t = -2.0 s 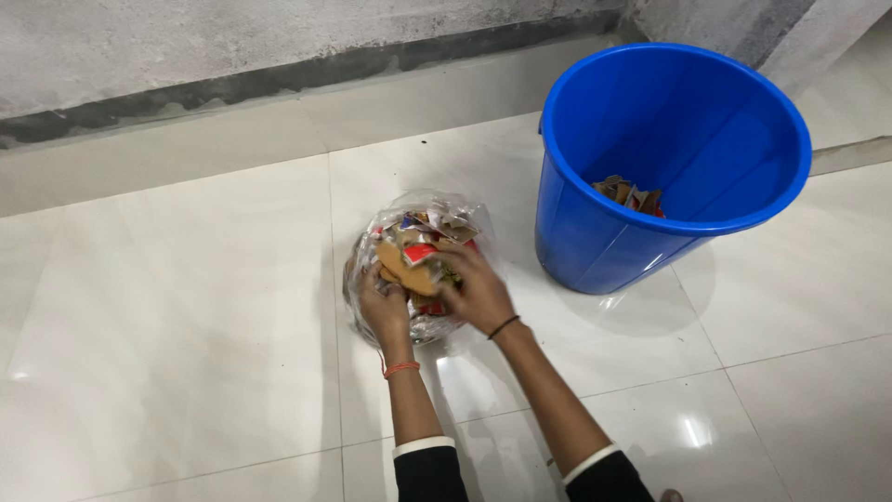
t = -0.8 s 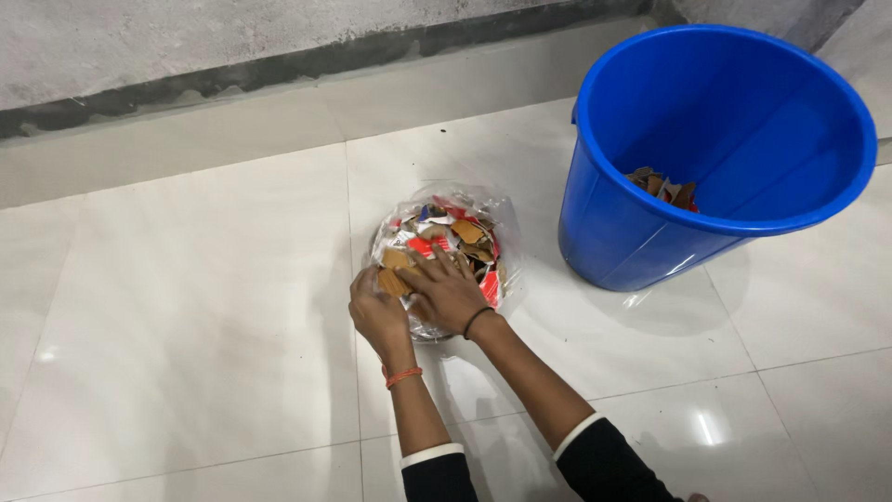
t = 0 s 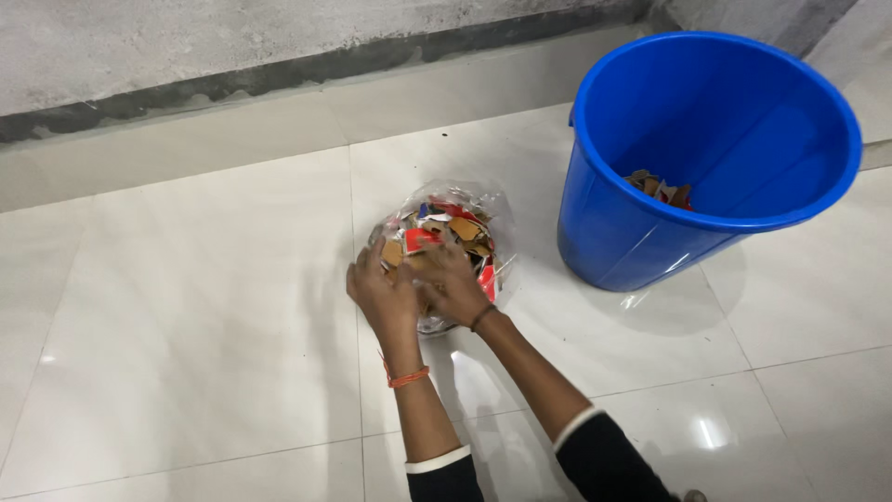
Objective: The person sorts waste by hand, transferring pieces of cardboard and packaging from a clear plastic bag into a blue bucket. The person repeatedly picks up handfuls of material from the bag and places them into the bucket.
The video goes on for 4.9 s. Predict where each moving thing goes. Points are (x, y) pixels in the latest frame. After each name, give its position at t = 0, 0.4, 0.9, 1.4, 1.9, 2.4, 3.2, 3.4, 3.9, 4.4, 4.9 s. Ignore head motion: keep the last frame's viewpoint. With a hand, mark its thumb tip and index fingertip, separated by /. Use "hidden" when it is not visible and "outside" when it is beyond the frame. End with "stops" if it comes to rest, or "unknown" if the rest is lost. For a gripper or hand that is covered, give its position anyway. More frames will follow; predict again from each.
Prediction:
clear plastic bag of scraps: (440, 257) (433, 263) (398, 275) (395, 265) (392, 270) (394, 270) (391, 276) (395, 275) (393, 264) (370, 251) (374, 257)
handful of brown and red cardboard pieces: (410, 254) (372, 259) stops
left hand: (406, 265)/(384, 239) (479, 252)/(467, 230) (450, 258)/(440, 244) (446, 281)/(445, 246) (449, 278)/(444, 255) (444, 271)/(447, 247) (429, 253)/(427, 228) (440, 248)/(428, 222) (450, 272)/(429, 238) (439, 273)/(422, 234) (489, 261)/(467, 223)
right hand: (431, 287)/(421, 276) (503, 268)/(506, 269) (476, 292)/(477, 307) (462, 288)/(462, 301) (464, 287)/(465, 304) (451, 250)/(470, 209) (454, 227)/(454, 219) (448, 263)/(471, 234) (463, 264)/(461, 278) (464, 265)/(466, 256) (482, 261)/(478, 234)

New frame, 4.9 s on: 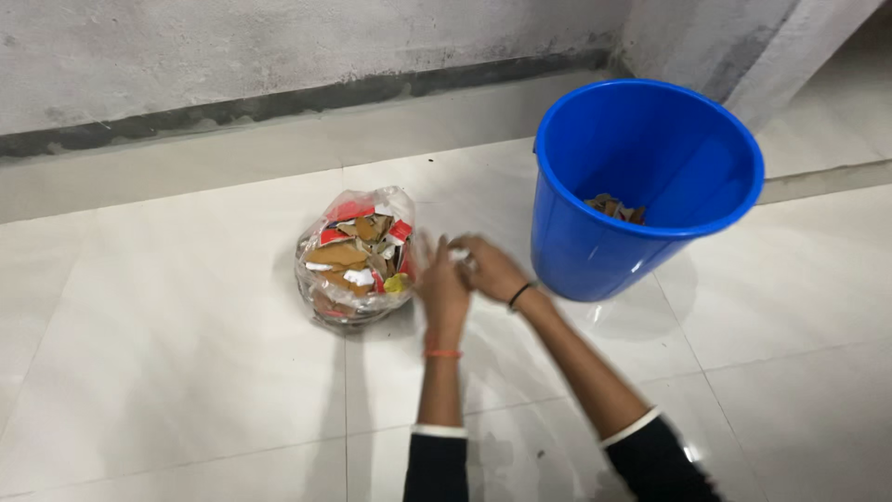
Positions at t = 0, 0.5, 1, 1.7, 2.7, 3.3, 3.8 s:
blue plastic bucket: (638, 185) (637, 177) (641, 199) (651, 224) (624, 178) stops
handful of cardboard and wrapper scraps: hidden hidden hidden (598, 211) (633, 151) (508, 206) (435, 241)
left hand: (462, 266)/(442, 232) (581, 235)/(567, 205) (540, 220)/(506, 196) (535, 247)/(518, 215) (530, 171)/(508, 153) (499, 205)/(507, 194) (436, 252)/(441, 249)
right hand: (454, 265)/(451, 242) (629, 236)/(626, 217) (630, 315)/(634, 304) (623, 252)/(600, 223) (646, 161)/(641, 141) (517, 197)/(492, 193) (438, 243)/(424, 229)

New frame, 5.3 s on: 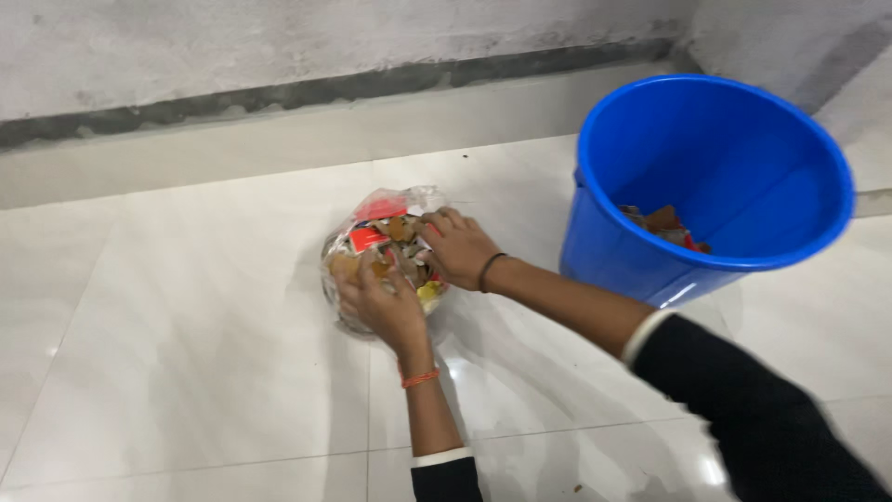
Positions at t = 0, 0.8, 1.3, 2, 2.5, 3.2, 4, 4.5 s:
blue plastic bucket: (701, 190) (702, 203) (717, 238) (716, 236) (685, 195) (695, 197) stops
handful of torn brown cardboard: hidden hidden (609, 240) (597, 243) (663, 189) (549, 194) (416, 249) (389, 229)
left hand: (391, 269)/(365, 251) (615, 229)/(613, 198) (571, 249)/(591, 201) (591, 226)/(596, 198) (613, 146)/(574, 137) (546, 188)/(508, 168) (413, 258)/(392, 247) (389, 246)/(380, 229)
right hand: (423, 260)/(414, 227) (665, 292)/(668, 296) (628, 301)/(625, 272) (595, 245)/(593, 241) (670, 202)/(649, 177) (532, 204)/(525, 177) (435, 239)/(431, 219) (411, 228)/(407, 215)

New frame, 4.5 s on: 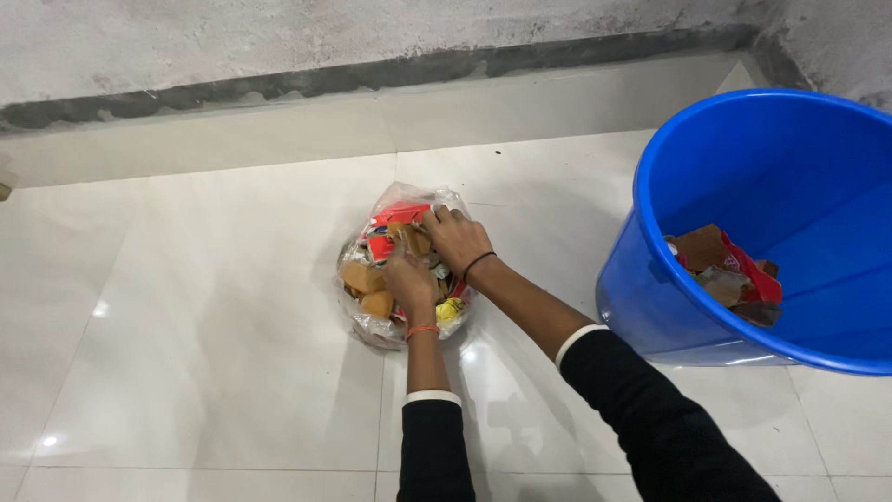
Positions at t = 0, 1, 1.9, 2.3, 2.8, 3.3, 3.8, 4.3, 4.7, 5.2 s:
blue plastic bucket: (760, 237) (760, 237) (771, 289) (769, 296) (792, 263) (771, 219) stops
handful of torn brown cardboard: (413, 240) (459, 246) (459, 246) (459, 246) (459, 246) (459, 246) (459, 246) hidden hidden hidden
bunch of brown cardboard scraps: hidden hidden hidden hidden (710, 237) (812, 134) (679, 223) (425, 250) (415, 245) (429, 239)
left hand: (412, 255)/(403, 235) (534, 214)/(523, 184) (665, 308)/(656, 306) (662, 322)/(656, 300) (692, 257)/(688, 251) (788, 119)/(757, 77) (621, 202)/(612, 163) (423, 250)/(398, 227) (395, 251)/(390, 242) (405, 260)/(388, 237)
right hand: (435, 236)/(432, 221) (544, 223)/(535, 206) (737, 346)/(724, 285) (688, 324)/(688, 267) (720, 254)/(711, 226) (783, 146)/(775, 128) (622, 201)/(626, 200) (444, 246)/(413, 235) (427, 277)/(406, 249) (427, 267)/(422, 226)

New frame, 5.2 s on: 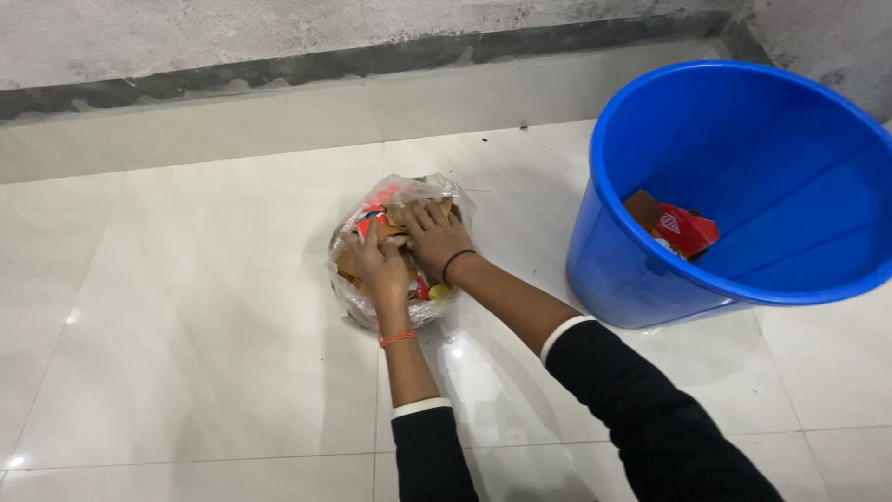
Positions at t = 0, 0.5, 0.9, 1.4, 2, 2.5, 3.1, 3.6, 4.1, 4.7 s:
blue plastic bucket: (732, 195) (732, 195) (727, 198) (703, 272) (713, 262) (710, 258) (742, 234) (738, 178) stops
handful of crumpled white and green packaging: hidden hidden hidden hidden hidden hidden (657, 205) (721, 96) (439, 232) (398, 229)
left hand: (390, 240)/(373, 218) (519, 213)/(505, 174) (682, 223)/(671, 198) (620, 327)/(618, 289) (649, 308)/(624, 243) (624, 284)/(616, 257) (675, 227)/(655, 185) (716, 127)/(713, 48) (444, 241)/(411, 204) (397, 259)/(390, 237)
right hand: (411, 248)/(407, 208) (530, 221)/(517, 175) (704, 256)/(700, 215) (652, 310)/(644, 285) (656, 278)/(633, 268) (650, 293)/(619, 278) (654, 233)/(647, 221) (728, 149)/(726, 93) (477, 262)/(448, 208) (410, 281)/(403, 258)

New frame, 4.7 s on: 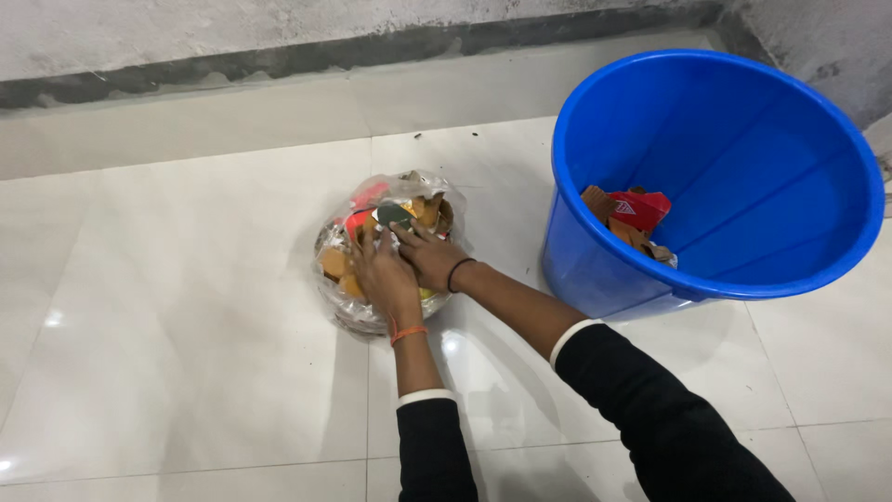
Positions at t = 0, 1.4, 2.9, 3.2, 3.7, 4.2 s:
clear plastic bag of scraps: (389, 254) (373, 245) (510, 248) (509, 239) (505, 274) (498, 282)
handful of crumpled white and green packaging: (392, 222) (539, 241) stops
left hand: (392, 251)/(384, 229) (425, 260)/(410, 225) (491, 298)/(485, 259) (491, 301)/(489, 261) (463, 303)/(459, 273) (565, 285)/(573, 254)
right hand: (406, 274)/(398, 251) (443, 177)/(442, 184) (500, 290)/(478, 258) (478, 292)/(463, 249) (507, 294)/(474, 258) (585, 253)/(575, 272)

